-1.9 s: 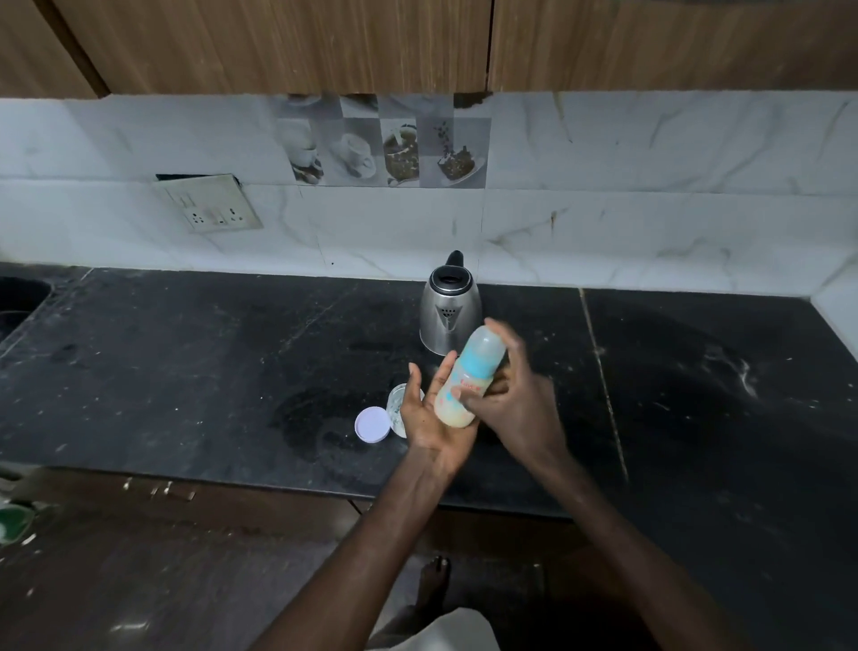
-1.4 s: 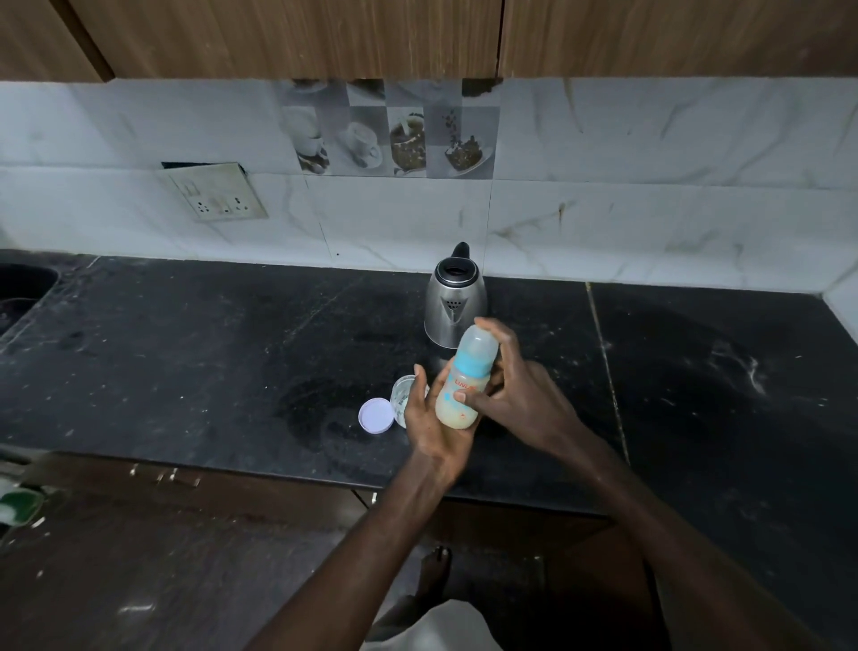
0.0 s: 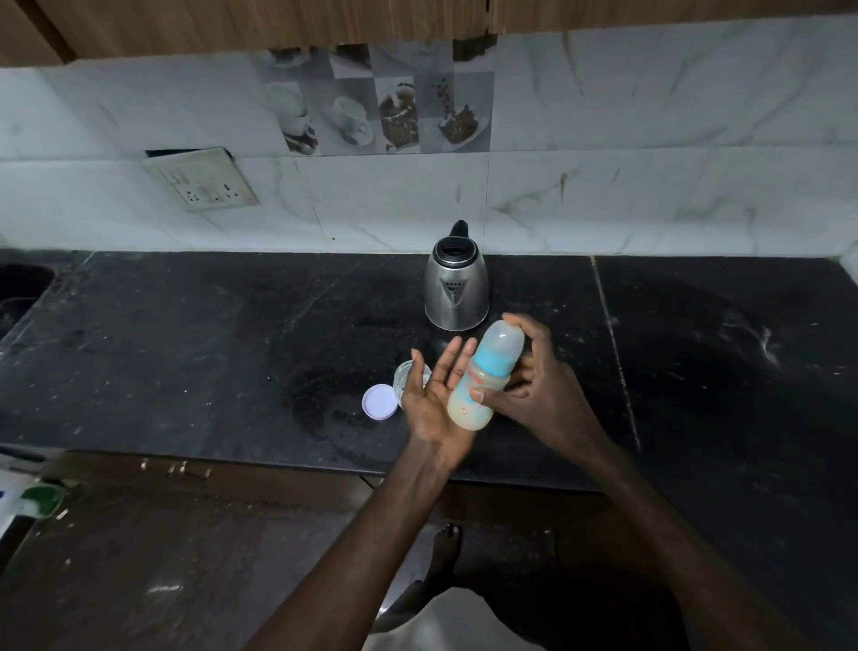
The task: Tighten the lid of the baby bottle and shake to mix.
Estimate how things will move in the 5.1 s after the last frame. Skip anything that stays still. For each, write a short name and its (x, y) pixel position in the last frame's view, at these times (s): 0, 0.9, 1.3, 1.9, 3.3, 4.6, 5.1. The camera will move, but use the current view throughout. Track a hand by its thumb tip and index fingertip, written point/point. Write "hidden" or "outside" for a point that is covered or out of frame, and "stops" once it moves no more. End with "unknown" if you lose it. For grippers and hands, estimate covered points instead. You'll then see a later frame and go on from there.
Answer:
baby bottle with blue collar and clear cap: (487, 375) (472, 375) (569, 294) (483, 371) (520, 353) (452, 324) (442, 316)
left hand: (429, 349)/(470, 349) (419, 352)/(461, 350) (413, 337)/(456, 333) (431, 349)/(470, 351) (407, 375)/(444, 371) (428, 320)/(465, 319) (408, 314)/(443, 313)
right hand: (476, 396)/(506, 313) (462, 397)/(497, 318) (540, 310)/(628, 263) (464, 383)/(513, 314) (486, 354)/(583, 307) (434, 335)/(482, 263) (431, 318)/(484, 260)

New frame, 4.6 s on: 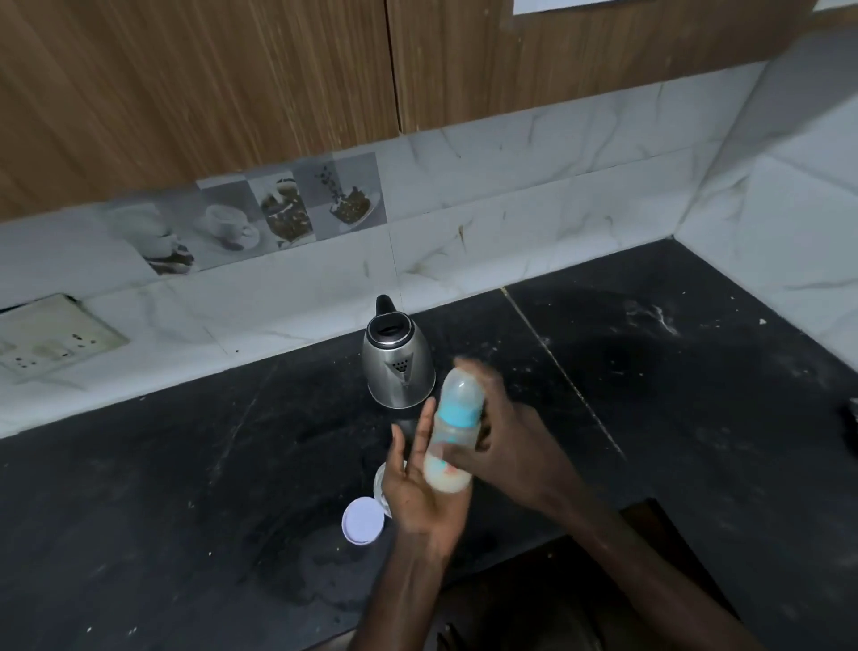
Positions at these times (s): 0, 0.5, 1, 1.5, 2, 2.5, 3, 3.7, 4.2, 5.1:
baby bottle with blue collar and clear cap: (454, 430) (436, 423) (458, 412) (484, 398) (497, 388) (494, 376) (498, 374) (467, 395) (492, 359) (493, 375)
left hand: (408, 423)/(442, 404) (380, 423)/(414, 405) (381, 418)/(414, 401) (397, 414)/(429, 401) (409, 405)/(440, 391) (412, 399)/(439, 387) (414, 396)/(443, 384) (404, 392)/(432, 380) stops
right hand: (438, 449)/(462, 353) (425, 428)/(460, 349) (442, 422)/(475, 351) (464, 405)/(511, 346) (477, 393)/(521, 332) (480, 380)/(520, 324) (479, 380)/(519, 327) (455, 391)/(492, 330) (477, 362)/(518, 302) (473, 382)/(516, 325)

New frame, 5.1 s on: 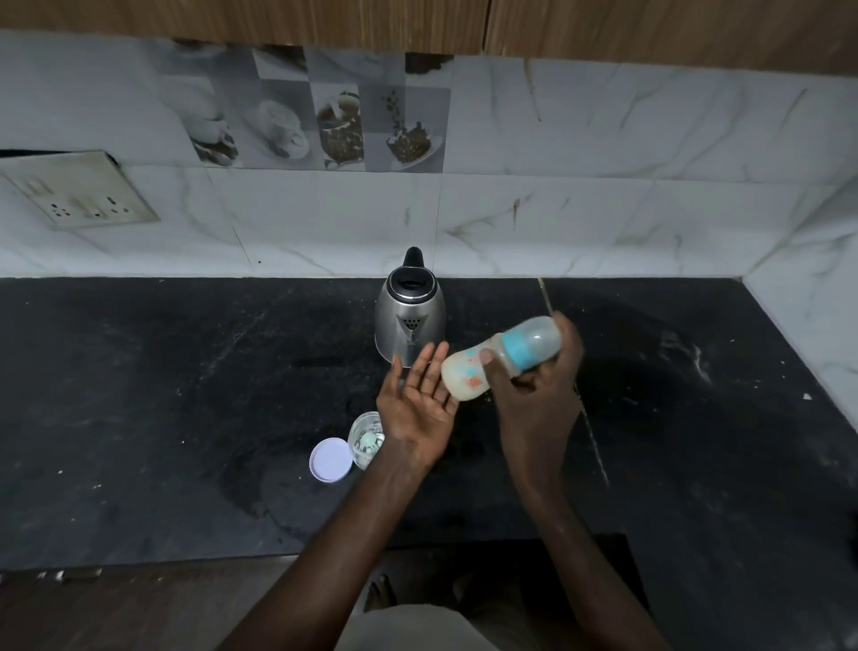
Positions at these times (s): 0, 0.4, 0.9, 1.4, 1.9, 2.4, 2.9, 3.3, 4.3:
baby bottle with blue collar and clear cap: (501, 358) (455, 392) (477, 356) (457, 398) (507, 363) (561, 337) (458, 392) (473, 371) (448, 403)
right hand: (478, 360)/(543, 313) (437, 397)/(481, 333) (466, 357)/(534, 300) (437, 412)/(487, 337) (482, 364)/(556, 319) (533, 333)/(605, 316) (447, 400)/(492, 334) (456, 371)/(514, 335) (443, 406)/(491, 359)

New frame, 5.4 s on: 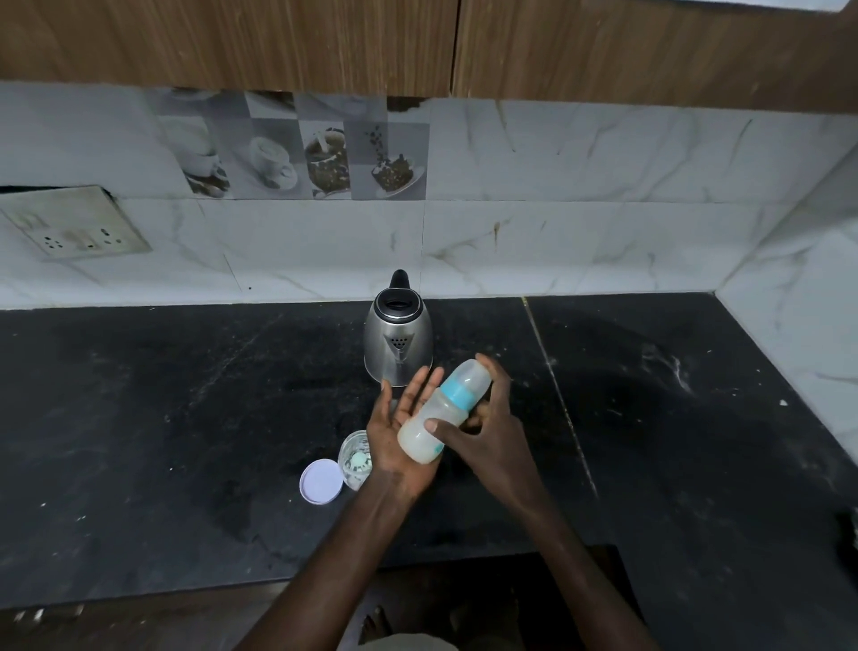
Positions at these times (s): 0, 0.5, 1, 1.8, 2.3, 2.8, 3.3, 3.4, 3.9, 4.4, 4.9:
baby bottle with blue collar and clear cap: (445, 411) (493, 362) (429, 396) (425, 400) (486, 362) (441, 397) (493, 355) (433, 398) (502, 352) (437, 412) (512, 344)
left hand: (399, 379)/(435, 376) (380, 375)/(416, 372) (390, 368)/(425, 366) (383, 370)/(415, 366) (381, 369)/(415, 366) (400, 368)/(433, 364) (378, 373)/(412, 368) (383, 374)/(417, 372) (371, 374)/(419, 368) (375, 376)/(419, 372) (369, 372)/(413, 366)
right hand: (428, 428)/(474, 354) (468, 370)/(545, 325) (419, 404)/(459, 339) (420, 420)/(455, 352) (463, 379)/(519, 331) (431, 406)/(464, 335) (478, 354)/(541, 325) (420, 405)/(470, 347) (479, 372)/(545, 327) (420, 427)/(469, 369) (486, 355)/(551, 317)

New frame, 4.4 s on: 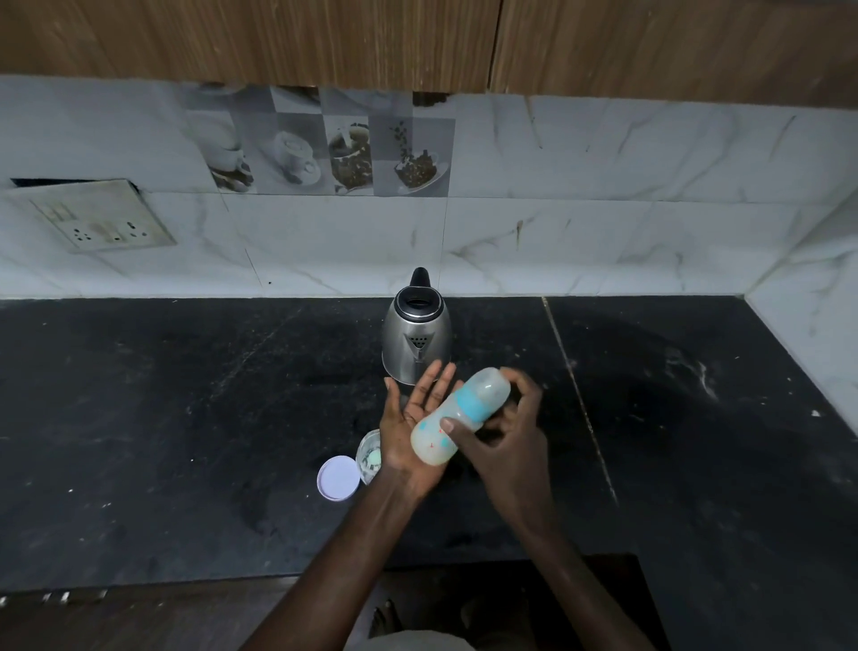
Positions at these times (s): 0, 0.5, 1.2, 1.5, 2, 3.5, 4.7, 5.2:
baby bottle with blue collar and clear cap: (461, 416) (538, 348) (454, 405) (458, 411) (464, 417) (461, 448) (454, 458) (451, 456)
left hand: (397, 376)/(440, 373) (391, 372)/(434, 367) (400, 376)/(443, 374) (411, 381)/(448, 381) (434, 390)/(461, 391) (470, 453)/(466, 439) (443, 469)/(441, 429) (346, 496)/(338, 445)
right hand: (444, 431)/(495, 373) (514, 360)/(583, 323) (447, 413)/(491, 363) (468, 403)/(495, 368) (474, 409)/(500, 374) (455, 461)/(467, 420) (449, 468)/(460, 432) (449, 466)/(458, 430)

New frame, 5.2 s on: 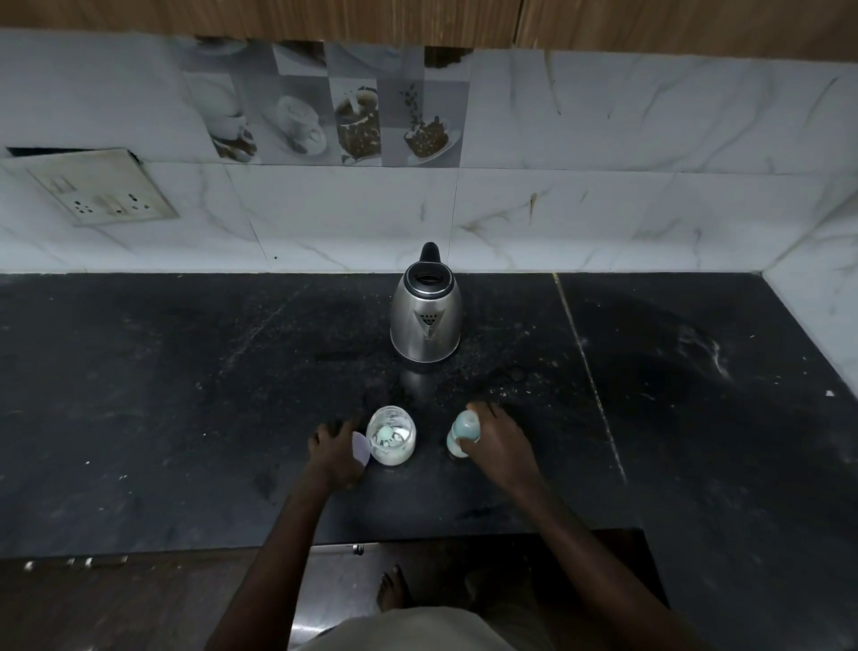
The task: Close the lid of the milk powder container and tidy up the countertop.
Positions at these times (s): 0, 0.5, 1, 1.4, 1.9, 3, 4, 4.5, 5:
round lilac lid: (351, 448) (342, 436) (396, 404) (390, 419) (387, 427) stops
left hand: (357, 471)/(347, 421) (357, 452)/(345, 419) (411, 427)/(389, 396) (421, 455)/(371, 399) (415, 452)/(363, 404) (418, 456)/(363, 409) (415, 451)/(366, 409) (413, 448)/(377, 409) (408, 440)/(377, 411)
right hand: (459, 443)/(469, 408) (481, 433)/(465, 384) (387, 419)/(391, 370) (387, 442)/(383, 391) (389, 443)/(379, 406) (374, 438)/(388, 398) (389, 442)/(377, 404) (385, 441)/(381, 408) (384, 445)/(385, 410)

